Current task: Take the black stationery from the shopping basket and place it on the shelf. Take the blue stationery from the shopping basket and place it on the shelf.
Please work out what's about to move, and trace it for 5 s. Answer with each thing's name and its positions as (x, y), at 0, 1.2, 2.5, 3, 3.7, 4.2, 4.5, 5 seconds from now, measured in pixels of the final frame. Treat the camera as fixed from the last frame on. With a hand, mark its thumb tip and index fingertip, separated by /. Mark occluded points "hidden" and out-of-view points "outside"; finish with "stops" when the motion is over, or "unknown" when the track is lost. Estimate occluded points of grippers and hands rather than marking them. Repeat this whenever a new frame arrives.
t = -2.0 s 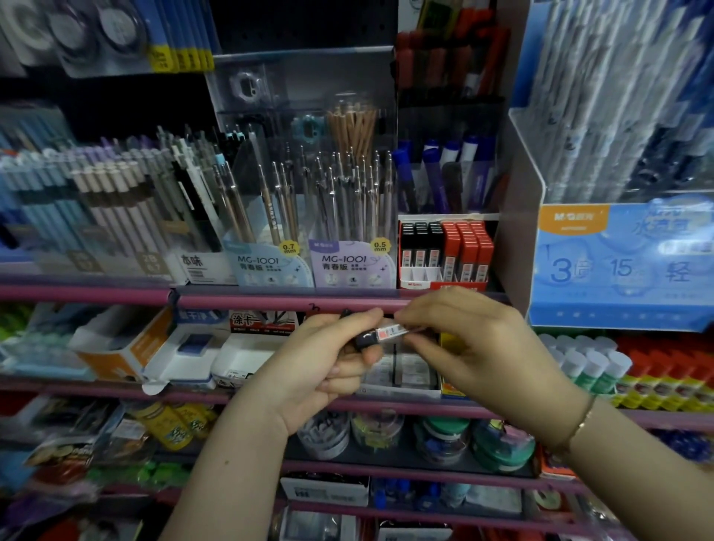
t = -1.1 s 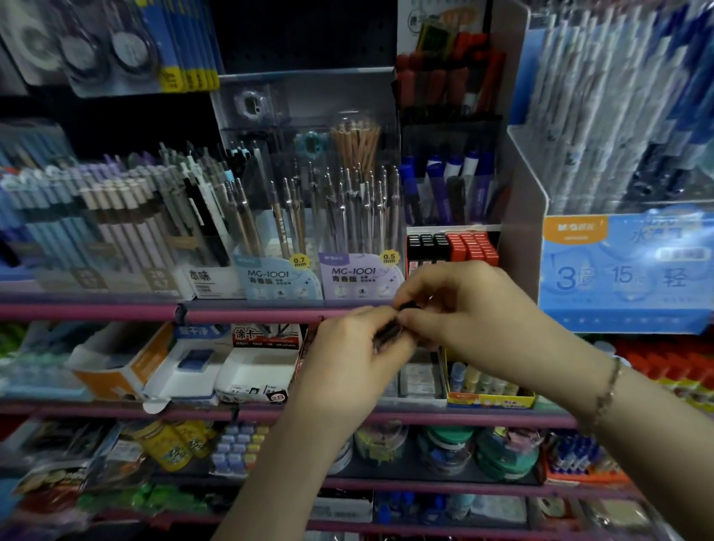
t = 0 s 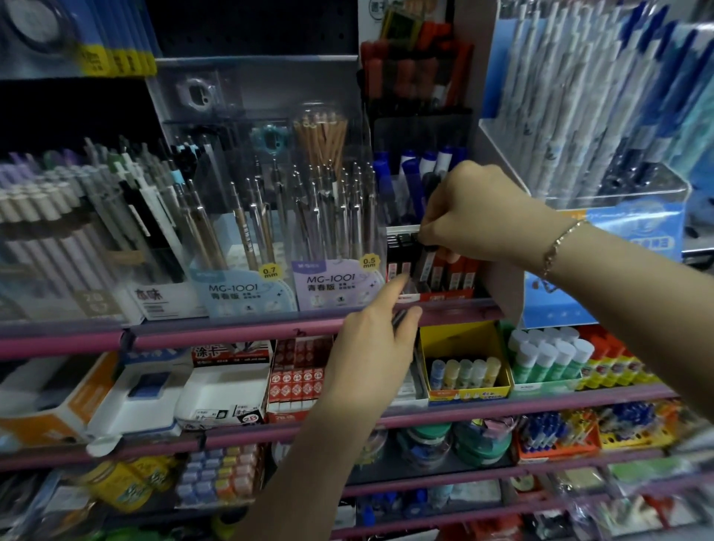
left hand: (418, 303)/(409, 263) (422, 272)/(411, 279) (420, 288)/(418, 273) (419, 274)/(423, 292) (416, 276)/(424, 295) outside outside outside
right hand: (426, 224)/(429, 233) (426, 242)/(419, 237) (433, 233)/(411, 230) (420, 244)/(409, 240) (448, 271)/(443, 278) outside outside outside

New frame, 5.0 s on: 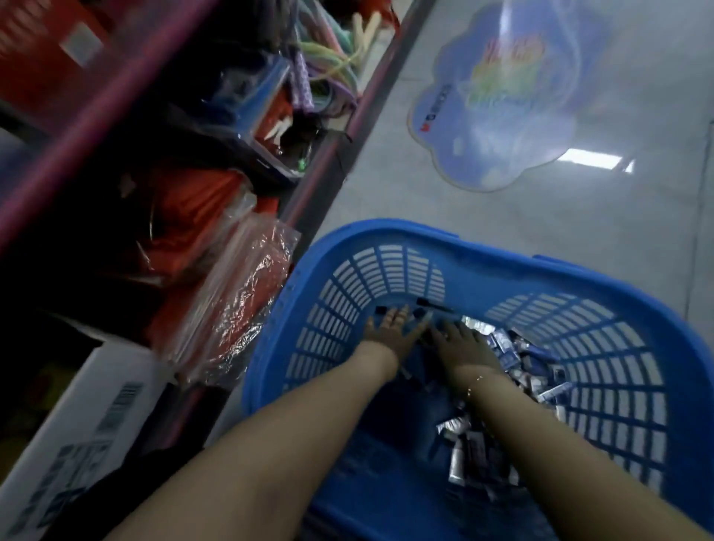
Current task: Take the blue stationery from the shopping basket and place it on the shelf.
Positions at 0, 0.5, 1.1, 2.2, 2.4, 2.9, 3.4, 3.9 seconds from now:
bunch of black-capped pencil lead cases: hidden hidden hidden (439, 347) (441, 367) (449, 323) (436, 328) hidden
left hand: (392, 364)/(426, 314) (415, 355)/(413, 304) (404, 360)/(403, 313) (384, 330)/(385, 316) (386, 339)/(381, 326) (399, 322)/(390, 326) (414, 337)/(399, 327) (420, 398)/(411, 420)
right hand: (432, 346)/(430, 317) (426, 362)/(433, 325) (416, 333)/(421, 312) (415, 311)/(410, 325) (404, 329)/(399, 333) (448, 323)/(452, 319) (428, 340)/(439, 327) (455, 418)/(479, 444)

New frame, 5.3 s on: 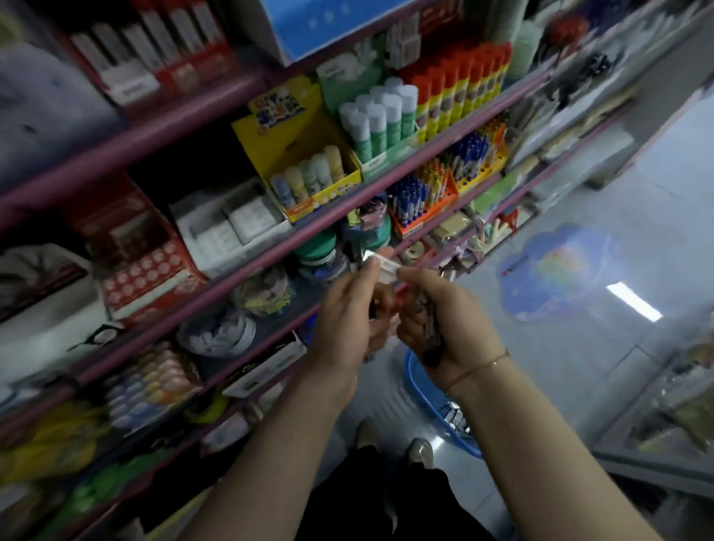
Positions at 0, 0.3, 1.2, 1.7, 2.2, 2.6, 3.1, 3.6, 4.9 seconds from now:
bunch of black-capped pencil lead cases: (430, 329) (383, 304) (92, 303) (175, 225) (216, 126) (207, 86) outside outside outside
black-capped pencil lead case: (382, 264) (302, 311) (32, 327) (118, 236) (95, 136) (131, 116) outside outside (80, 14)
black-capped pencil lead case: hidden hidden hidden hidden hidden hidden (60, 86) (75, 85) (59, 221)
left hand: (376, 258)/(402, 279) (292, 286)/(309, 341) (62, 319)/(83, 346) (114, 249)/(149, 268) (91, 165)/(134, 195) (96, 121)/(156, 158) (67, 106)/(101, 123) (72, 107)/(104, 111) (91, 164)/(108, 125)
right hand: (394, 275)/(408, 297) (328, 289)/(326, 304) (17, 304)/(36, 302) (122, 225)/(102, 223) (133, 94)/(109, 104) (117, 91)/(158, 122) outside outside outside

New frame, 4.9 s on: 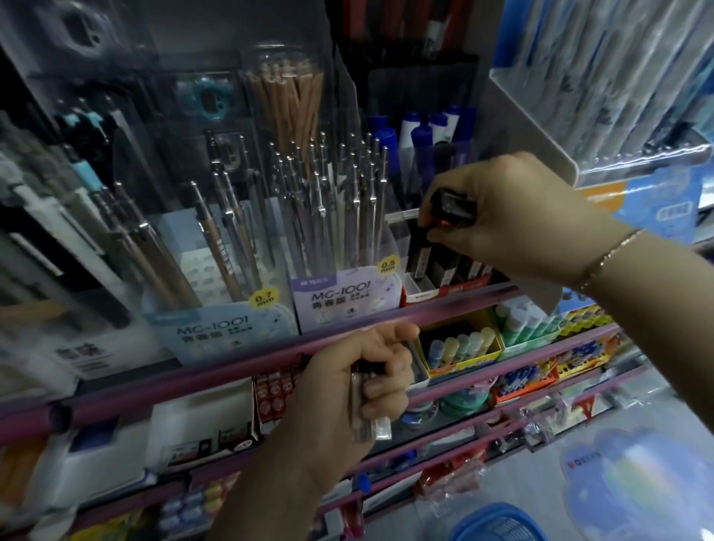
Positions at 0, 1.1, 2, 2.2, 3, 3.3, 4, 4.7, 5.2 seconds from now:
bunch of black-capped pencil lead cases: (455, 207) (481, 339) (516, 307) (546, 290) (529, 301) (516, 302) (512, 319) (506, 326) (533, 394)
black-capped pencil lead case: (363, 402) (420, 364) (427, 322) (440, 269) hidden hidden hidden hidden hidden
black-capped pencil lead case: hidden hidden (464, 318) (494, 288) (471, 300) (448, 277) (456, 280) (465, 284) (465, 284)
black-capped pencil lead case: hidden hidden hidden hidden hidden hidden hidden (508, 402) (460, 389)
left hand: (403, 364)/(426, 340) (415, 291)/(445, 261) (432, 307)/(436, 269) (450, 255)/(454, 231) (481, 245)/(461, 225) (455, 254)/(457, 239) (442, 241)/(437, 224) (517, 425)/(514, 433) (459, 397)/(476, 377)
right hand: (428, 225)/(418, 216) (413, 382)/(439, 379) (454, 339)/(482, 337) (476, 302)/(498, 288) (465, 297)/(477, 290) (460, 301)/(466, 293) (460, 319)/(472, 327) (473, 282)/(490, 297) (471, 393)/(457, 402)

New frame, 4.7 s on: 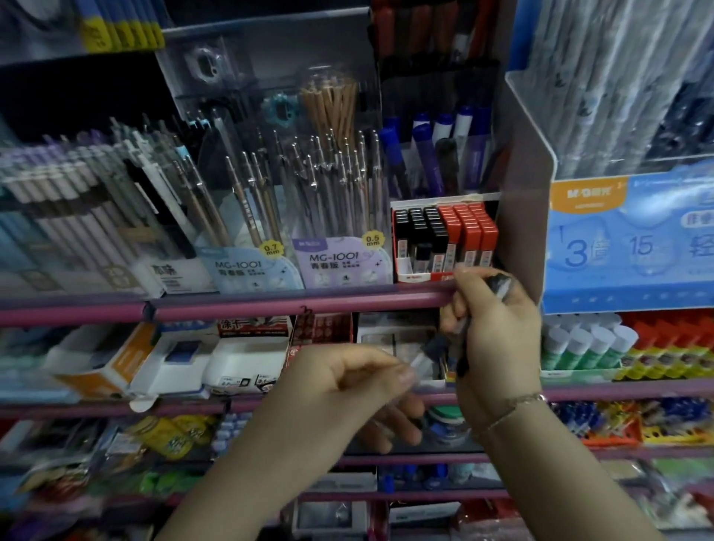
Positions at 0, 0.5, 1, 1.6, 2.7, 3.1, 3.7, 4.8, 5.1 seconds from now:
bunch of black-capped pencil lead cases: (480, 312) (446, 351) (477, 308) (477, 321) (437, 353) (443, 361) (428, 402) (337, 339) (377, 383)
black-capped pencil lead case: (427, 356) (386, 334) (408, 291) (423, 254) stops
black-capped pencil lead case: hidden hidden hidden hidden (375, 322) (334, 329) (355, 343) (363, 360) hidden
black-capped pencil lead case: hidden hidden hidden hidden (458, 416) (456, 405) (451, 450) (452, 434) (469, 354)
left hand: (419, 369)/(431, 387) (377, 336)/(411, 334) (418, 270)/(435, 255) (436, 229)/(427, 222) (372, 305)/(374, 292) (356, 309)/(381, 319) (346, 298)/(371, 334) (367, 318)/(378, 338) (415, 355)/(414, 379)
right hand: (457, 267)/(464, 280) (389, 336)/(376, 341) (420, 310)/(420, 307) (431, 327)/(452, 317) (392, 330)/(405, 356) (458, 284)/(376, 304) (386, 335)/(350, 333) (375, 344)/(388, 366) (459, 305)/(438, 266)

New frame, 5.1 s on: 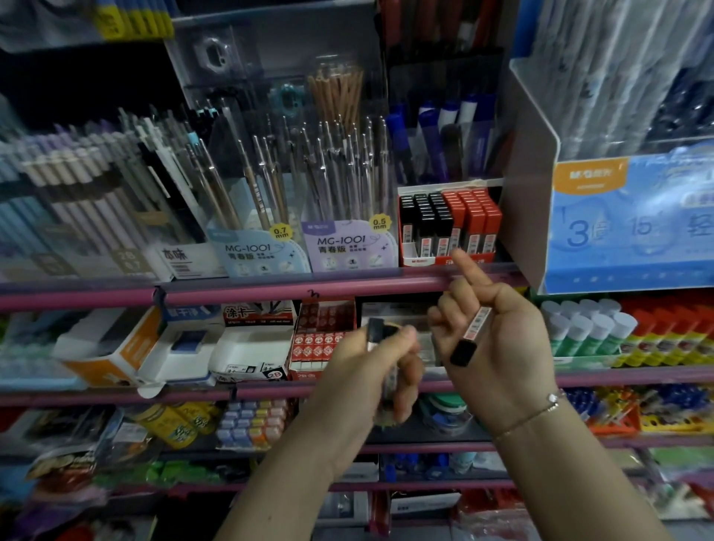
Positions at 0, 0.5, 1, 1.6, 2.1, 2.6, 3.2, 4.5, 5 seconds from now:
bunch of black-capped pencil lead cases: (383, 359) (350, 325) (345, 274) (346, 294) (339, 285) (344, 301) hidden (358, 303) (360, 328)
black-capped pencil lead case: (472, 334) (411, 323) (414, 247) (401, 204) (403, 220) hidden hidden hidden hidden
black-capped pencil lead case: hidden hidden hidden hidden hidden (358, 281) (417, 198) (398, 227) (398, 227)
black-capped pencil lead case: hidden hidden hidden hidden hidden hidden hidden (369, 293) (365, 327)
left hand: (420, 332)/(419, 355) (400, 310)/(405, 333) (388, 261)/(396, 274) (371, 287)/(382, 303) (364, 276)/(382, 296) (361, 245)/(399, 272) (370, 266)/(399, 291) (365, 301)/(398, 291) (372, 326)/(418, 313)
right hand: (462, 286)/(442, 249) (425, 307)/(395, 305) (408, 245)/(408, 214) (399, 196)/(392, 173) (404, 208)/(403, 198) (349, 265)/(345, 266) (429, 182)/(428, 166) (360, 294)/(342, 281) (365, 327)/(368, 312)

